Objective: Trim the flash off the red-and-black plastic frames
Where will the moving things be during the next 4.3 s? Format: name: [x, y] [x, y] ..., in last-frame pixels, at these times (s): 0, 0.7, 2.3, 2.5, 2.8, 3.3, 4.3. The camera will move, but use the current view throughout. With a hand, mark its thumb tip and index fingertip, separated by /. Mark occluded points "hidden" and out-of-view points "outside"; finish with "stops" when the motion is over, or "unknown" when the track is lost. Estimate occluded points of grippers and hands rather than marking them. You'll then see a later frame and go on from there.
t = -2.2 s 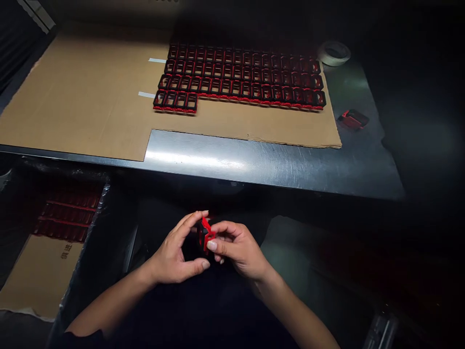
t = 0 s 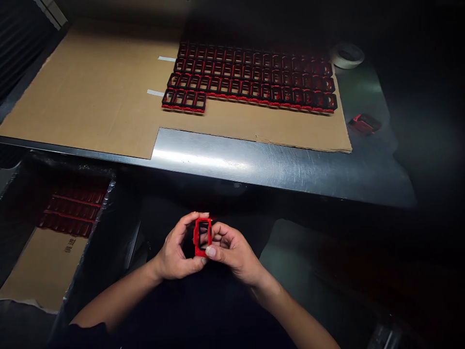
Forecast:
red-and-black plastic frame: [203, 238] [182, 243] hidden hidden hidden [77, 256] [77, 256]
left hand: [205, 259]/[197, 214] [175, 258]/[185, 233] unknown
right hand: [204, 250]/[206, 241] [186, 251]/[183, 230] [189, 212]/[194, 210] [191, 208]/[193, 206] [188, 217]/[188, 214] [186, 232]/[189, 229] [195, 217]/[195, 216]

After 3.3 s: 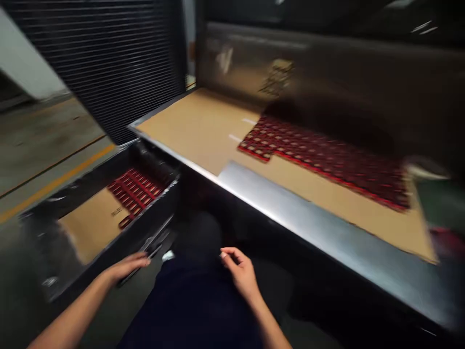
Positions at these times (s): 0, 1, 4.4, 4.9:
left hand: [155, 256]/[152, 253] [168, 262]/[163, 248] unknown
right hand: [220, 250]/[219, 251] [221, 246]/[220, 245] outside outside

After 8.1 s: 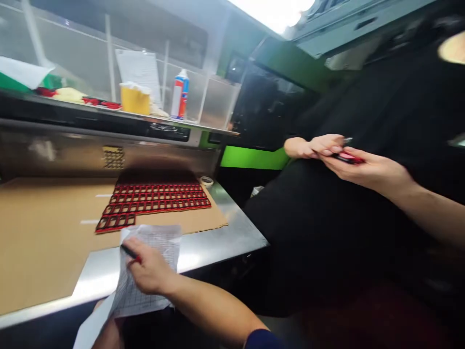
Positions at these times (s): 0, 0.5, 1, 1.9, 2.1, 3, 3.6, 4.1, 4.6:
printed paper form: [142, 273] [147, 263] [149, 263] [146, 252] [154, 243] stops
red-and-black pen: [137, 258] [121, 271] [144, 243] [174, 226] [160, 219] [167, 215] hidden hidden [162, 227]
right hand: [134, 257]/[124, 236] [122, 275]/[116, 261] [141, 242]/[137, 246] [162, 224]/[164, 232] [160, 223]/[153, 207] [167, 204]/[165, 216] unknown

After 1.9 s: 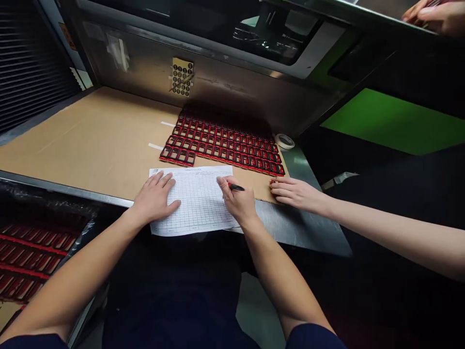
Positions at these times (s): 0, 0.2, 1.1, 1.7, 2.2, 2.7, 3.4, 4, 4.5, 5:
printed paper form: [195, 200] [206, 195] stops
red-and-black pen: [232, 186] [219, 171] [226, 169] hidden hidden [216, 180] [214, 189] stops
left hand: [178, 200]/[174, 181] [182, 199]/[181, 180] [175, 183]/[186, 184] [171, 187]/[179, 179] [177, 192]/[184, 179] [185, 199]/[192, 181] [183, 200]/[191, 180] [182, 199]/[190, 179] stops
right hand: [220, 178]/[217, 187] [218, 177]/[213, 154] [229, 156]/[222, 169] unknown

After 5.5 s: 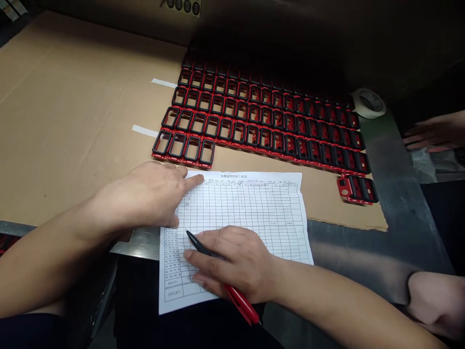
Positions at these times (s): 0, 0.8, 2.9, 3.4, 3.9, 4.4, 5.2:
red-and-black pen: [224, 279] [204, 253] [233, 212] [233, 213] [231, 215] [244, 227] [243, 237]
left hand: [174, 220]/[198, 181] [174, 195]/[193, 182] unknown
right hand: [197, 276]/[188, 255] [188, 285]/[188, 245] [210, 207]/[216, 214] [209, 209]/[214, 214] [211, 209]/[214, 214] [211, 217]/[213, 217] [212, 220]/[211, 223]

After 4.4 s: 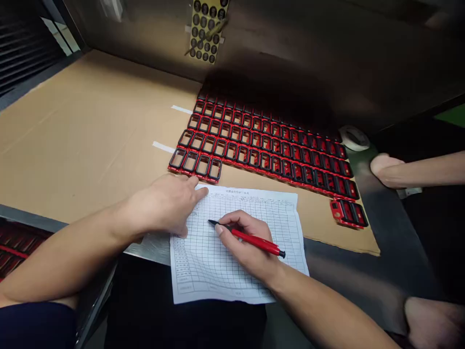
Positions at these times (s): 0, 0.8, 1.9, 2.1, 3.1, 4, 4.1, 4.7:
red-and-black pen: [247, 238] [246, 247] [248, 243] [248, 243] [245, 240] [308, 226] [295, 221] [268, 223]
left hand: [185, 229]/[200, 198] [195, 216]/[200, 196] [196, 246]/[205, 198] [194, 250]/[204, 199] [193, 251]/[204, 200] [192, 246]/[203, 206] [191, 245]/[202, 206] [191, 239]/[194, 207]
right hand: [217, 226]/[218, 227] [218, 229]/[217, 232] [221, 229]/[222, 229] [221, 228]/[221, 229] [220, 228]/[219, 228] [271, 207]/[259, 202] [271, 202]/[255, 202] [245, 205]/[232, 207]

